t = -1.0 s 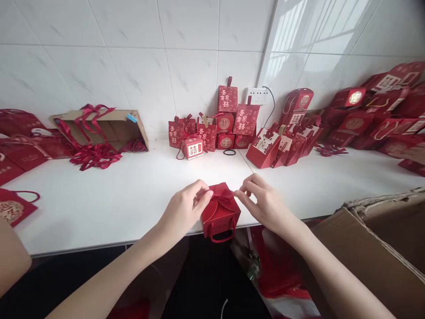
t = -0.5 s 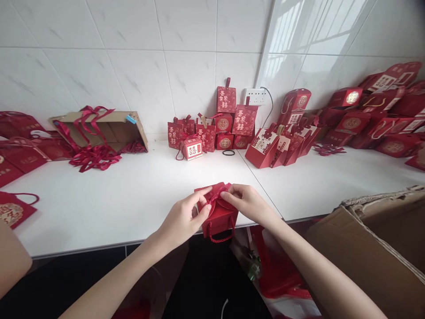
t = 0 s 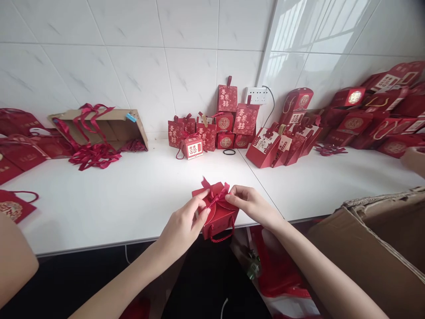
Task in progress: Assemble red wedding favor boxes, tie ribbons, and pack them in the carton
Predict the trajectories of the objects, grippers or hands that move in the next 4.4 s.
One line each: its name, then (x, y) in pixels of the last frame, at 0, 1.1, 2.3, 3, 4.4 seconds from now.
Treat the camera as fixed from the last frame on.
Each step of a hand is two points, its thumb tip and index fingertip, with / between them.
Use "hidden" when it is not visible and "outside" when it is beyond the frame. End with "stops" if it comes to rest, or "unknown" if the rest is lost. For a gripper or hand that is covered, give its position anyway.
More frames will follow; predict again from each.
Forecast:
left hand: (208, 208)/(205, 214) (205, 194)/(205, 197) (215, 199)/(217, 200) (217, 200)/(220, 202) (204, 198)/(195, 210)
right hand: (223, 193)/(231, 202) (236, 182)/(234, 194) (206, 173)/(210, 180) (201, 178)/(202, 178) (235, 194)/(245, 208)

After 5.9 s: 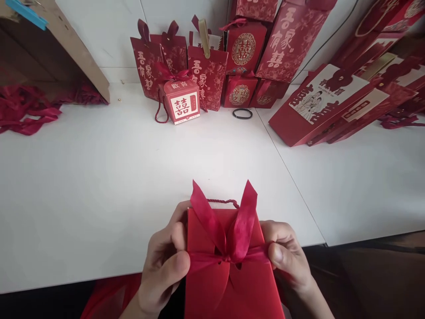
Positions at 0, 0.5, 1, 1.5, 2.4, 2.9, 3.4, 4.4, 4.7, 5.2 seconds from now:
red cube box with magenta bow: (229, 264) (229, 266) (231, 265) (226, 247) (168, 300) (181, 259) (206, 266) (214, 254) (212, 253) (208, 247)
left hand: (189, 250)/(176, 269) (189, 256)/(176, 274) (191, 249)/(179, 263) (169, 197)/(165, 188) (223, 245)/(139, 256) (177, 255)/(157, 189) (131, 246)/(163, 211) (214, 234)/(217, 234) (214, 235)/(220, 219) (170, 219)/(167, 239)
right hand: (270, 249)/(276, 264) (272, 249)/(281, 265) (267, 244)/(275, 262) (271, 236)/(259, 254) (289, 289)/(279, 288) (257, 316)/(253, 309) outside (245, 294)/(254, 308) (297, 270)/(278, 285) (236, 212)/(259, 243)

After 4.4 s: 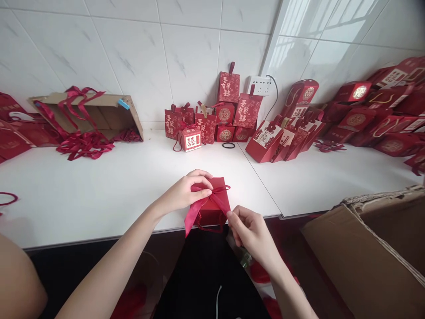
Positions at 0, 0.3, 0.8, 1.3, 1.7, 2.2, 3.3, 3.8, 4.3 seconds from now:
red cube box with magenta bow: (212, 202) (211, 202) (209, 201) (210, 201) (210, 201) (234, 207) outside outside outside
left hand: (211, 191)/(213, 194) (211, 188)/(214, 186) (192, 183)/(188, 199) (195, 184)/(188, 198) (195, 182)/(194, 193) (240, 246)/(254, 243) (296, 193)/(298, 193) (383, 246)/(393, 248) (368, 256)/(369, 247)
right hand: (225, 209)/(233, 228) (245, 196)/(245, 219) (221, 181)/(234, 197) (225, 188)/(231, 200) (226, 212)/(226, 169) (236, 229)/(265, 189) outside outside outside

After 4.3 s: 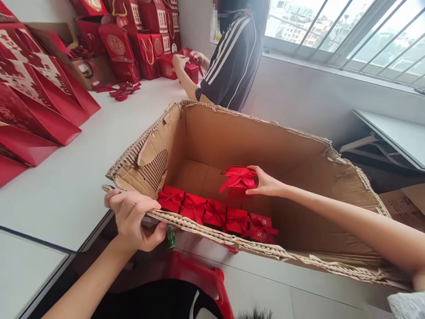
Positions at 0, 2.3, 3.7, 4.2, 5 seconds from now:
red tapered box with white illustrated flap: (17, 142) (17, 142) (17, 142) (17, 162) (29, 292)
right hand: (245, 190)/(247, 167) outside unknown

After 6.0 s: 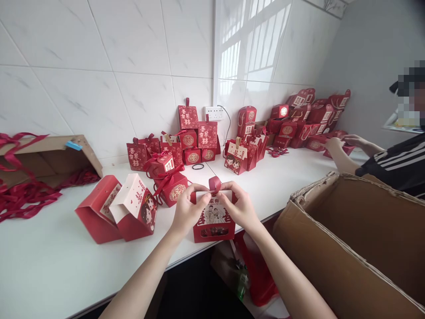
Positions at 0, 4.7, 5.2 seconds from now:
red tapered box with white illustrated flap: (214, 217) (323, 219) (323, 219)
pair of open red and cream cartoon boxes: (118, 211) hidden (263, 172)

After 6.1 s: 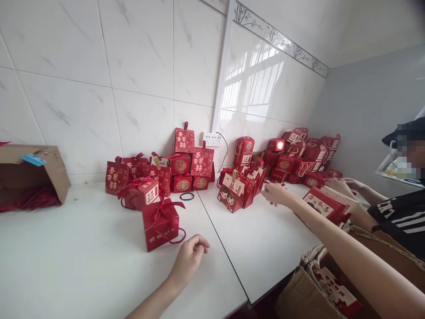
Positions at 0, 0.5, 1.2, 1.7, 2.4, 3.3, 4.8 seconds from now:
cartoon couple box with gold ribbon tab: (230, 192) (227, 210) (220, 252) (221, 259) (236, 235) (403, 279) hidden
left hand: (201, 245)/(206, 249) (214, 251)/(210, 228) (219, 238)/(218, 228) (224, 230)/(222, 229) (221, 240)/(219, 227) (385, 260)/(364, 256) (292, 306)/(316, 274)

